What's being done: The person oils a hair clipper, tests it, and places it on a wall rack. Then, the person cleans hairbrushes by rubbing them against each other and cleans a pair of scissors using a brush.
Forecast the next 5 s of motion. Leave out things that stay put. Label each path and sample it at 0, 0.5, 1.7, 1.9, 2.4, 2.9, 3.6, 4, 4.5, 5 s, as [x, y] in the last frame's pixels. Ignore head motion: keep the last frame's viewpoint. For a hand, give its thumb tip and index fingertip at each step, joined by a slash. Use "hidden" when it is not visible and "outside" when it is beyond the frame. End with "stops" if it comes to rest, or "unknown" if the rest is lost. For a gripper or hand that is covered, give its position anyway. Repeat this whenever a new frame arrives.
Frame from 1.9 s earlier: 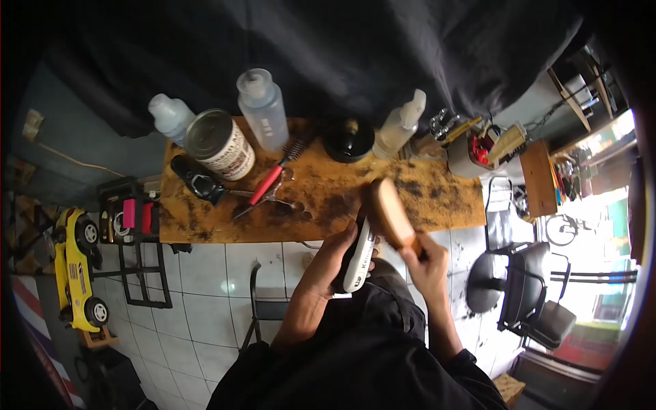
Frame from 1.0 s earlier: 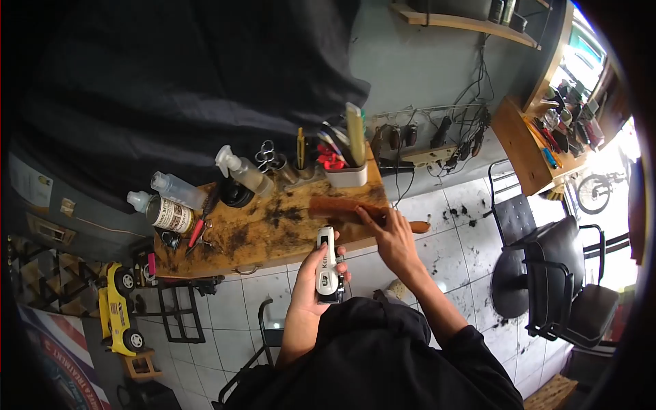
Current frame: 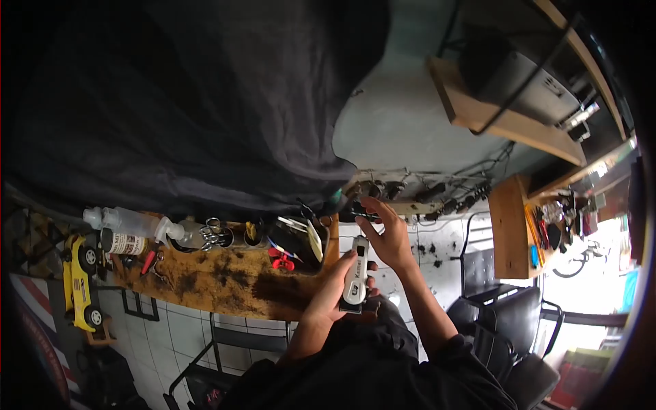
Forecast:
white Kemei hair clipper: [356, 274] [360, 262] [281, 341] [277, 345] [270, 354] [275, 355] [284, 350] [285, 349] [302, 338] [305, 332]
green oil bottle with red nozzle: [336, 196] [338, 196] [373, 342] [363, 350] [352, 360] [358, 349] [364, 355] [371, 355] [376, 356] [355, 349]
left hand: [351, 253]/[366, 256] [346, 245]/[357, 239] [252, 344]/[261, 315] [249, 348]/[253, 319] [246, 359]/[244, 330] [250, 362]/[248, 332] [259, 356]/[258, 327] [258, 353]/[260, 324] [271, 333]/[287, 311] [274, 326]/[292, 306]
right hand: [360, 220]/[365, 198] [334, 202]/[338, 183] [376, 352]/[368, 328] [367, 357]/[356, 339] [362, 360]/[342, 354] [367, 351]/[349, 342] [372, 357]/[354, 352] [375, 357]/[368, 344] [381, 372]/[392, 312] [361, 362]/[364, 300]

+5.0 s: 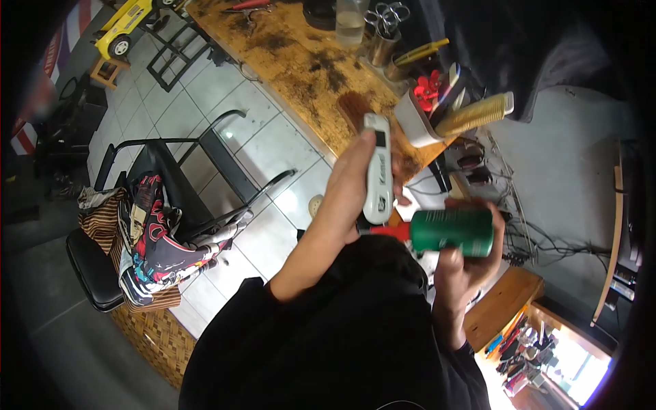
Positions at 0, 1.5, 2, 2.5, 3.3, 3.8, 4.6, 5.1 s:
white Kemei hair clipper: [378, 171] [399, 178] [412, 175] [440, 168] [477, 170] [454, 176] [468, 214] [380, 239]
green oil bottle with red nozzle: [444, 232] [458, 238] [481, 227] [494, 199] [489, 120] [494, 120] [509, 121] hidden
left hand: [366, 129]/[394, 136] [388, 136]/[413, 144] [399, 135]/[422, 138] [434, 142]/[436, 141] [488, 184]/[474, 150] [465, 187]/[435, 167] [417, 260]/[425, 231] [355, 228]/[376, 220]
right hand: [443, 252]/[482, 198] [461, 257]/[480, 210] [496, 235]/[486, 205] [504, 205]/[483, 188] [484, 117]/[494, 112] [469, 118]/[481, 104] [460, 218]/[462, 192] [362, 263]/[400, 211]

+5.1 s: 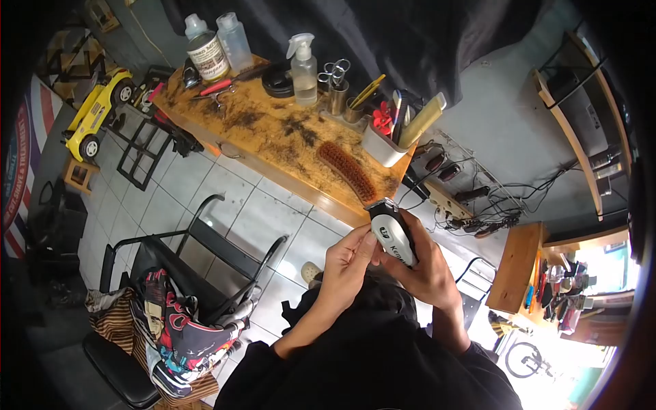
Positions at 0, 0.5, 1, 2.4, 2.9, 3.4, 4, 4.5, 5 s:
white Kemei hair clipper: [393, 237] [383, 224] [385, 217] [402, 234] [404, 232] [409, 235] [409, 235] [417, 240] [414, 239]
left hand: [371, 237]/[383, 227] [358, 224]/[372, 210] [360, 219]/[375, 210] [381, 238]/[385, 223] [385, 237]/[388, 223] [381, 230]/[401, 220] [384, 234]/[406, 218] [391, 239]/[416, 217] [391, 234]/[415, 215]
right hand: [387, 260]/[398, 209] [372, 247]/[381, 205] [386, 234]/[381, 205] [396, 253]/[398, 220] [399, 252]/[403, 242] [397, 259]/[405, 231] [403, 258]/[411, 231] [415, 261]/[419, 231] [416, 261]/[422, 225]

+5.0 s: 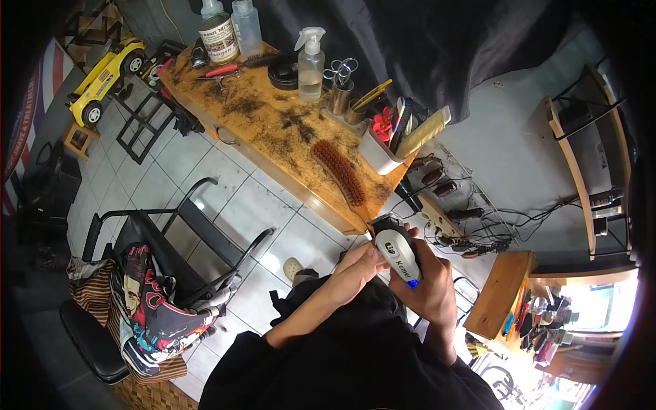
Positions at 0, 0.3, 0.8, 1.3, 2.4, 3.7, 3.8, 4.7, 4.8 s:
left hand: [374, 244]/[402, 229] [376, 246]/[403, 231] [376, 247]/[401, 231] [378, 247]/[401, 232] [374, 248]/[398, 235] [367, 248]/[396, 232] [370, 252]/[397, 236] [382, 260]/[386, 234] [384, 260]/[388, 236]
right hand: [396, 275]/[407, 240] [398, 276]/[407, 241] [400, 275]/[407, 243] [400, 271]/[408, 246] [395, 277]/[402, 254] [386, 276]/[395, 249] [387, 276]/[397, 246] [384, 266]/[400, 238] [388, 263]/[401, 237]

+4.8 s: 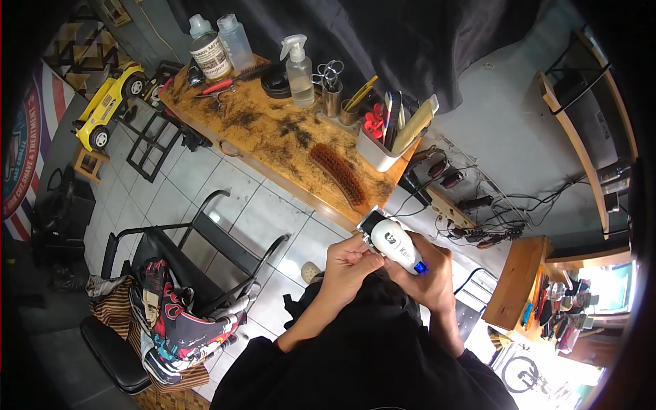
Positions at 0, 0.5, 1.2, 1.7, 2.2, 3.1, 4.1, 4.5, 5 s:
white Kemei hair clipper: [394, 244] [397, 242] [399, 244] [403, 254] [407, 255] [405, 255] [395, 247] stops
left hand: [383, 257]/[386, 232] [384, 254]/[389, 234] [385, 255]/[392, 233] [383, 257]/[396, 242] [388, 259]/[398, 246] [384, 257]/[400, 242] [377, 250]/[403, 228] stops
right hand: [388, 259]/[399, 232] [393, 255]/[402, 236] [398, 257]/[406, 230] [405, 269]/[422, 232] [410, 268]/[424, 235] [412, 270]/[424, 237] [388, 272]/[394, 255] [390, 272]/[389, 251] [395, 267]/[389, 266]

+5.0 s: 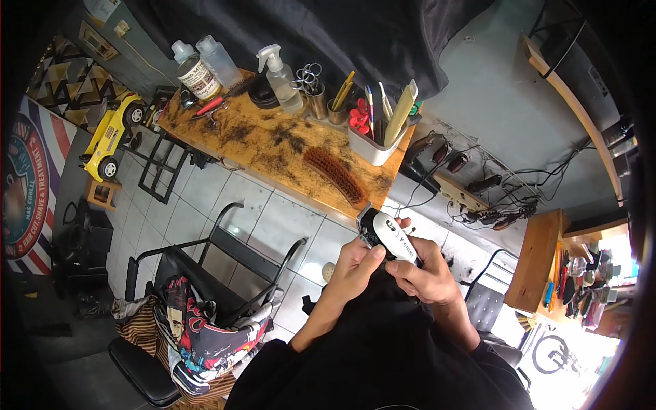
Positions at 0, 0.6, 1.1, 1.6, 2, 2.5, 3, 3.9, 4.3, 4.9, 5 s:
white Kemei hair clipper: [393, 238] [378, 235] [376, 234] [378, 235] [382, 233] [381, 233] [384, 238] [421, 230] [435, 229] [432, 235] [433, 237]
left hand: [382, 247]/[397, 222] [358, 233]/[384, 210] [345, 229]/[382, 208] [353, 232]/[386, 207] [358, 228]/[378, 212] [356, 231]/[375, 216] [367, 255]/[375, 218] [409, 242]/[416, 212] [427, 235]/[432, 208] [405, 236]/[434, 214] [408, 238]/[431, 213]
right hand: [393, 263]/[389, 261] [383, 262]/[389, 236] [379, 258]/[391, 239] [381, 256]/[391, 233] [390, 249]/[403, 214] [390, 252]/[398, 217] [383, 261]/[389, 233] [424, 254]/[435, 245] [433, 254]/[445, 246] [429, 260]/[441, 253] [430, 263]/[442, 257]

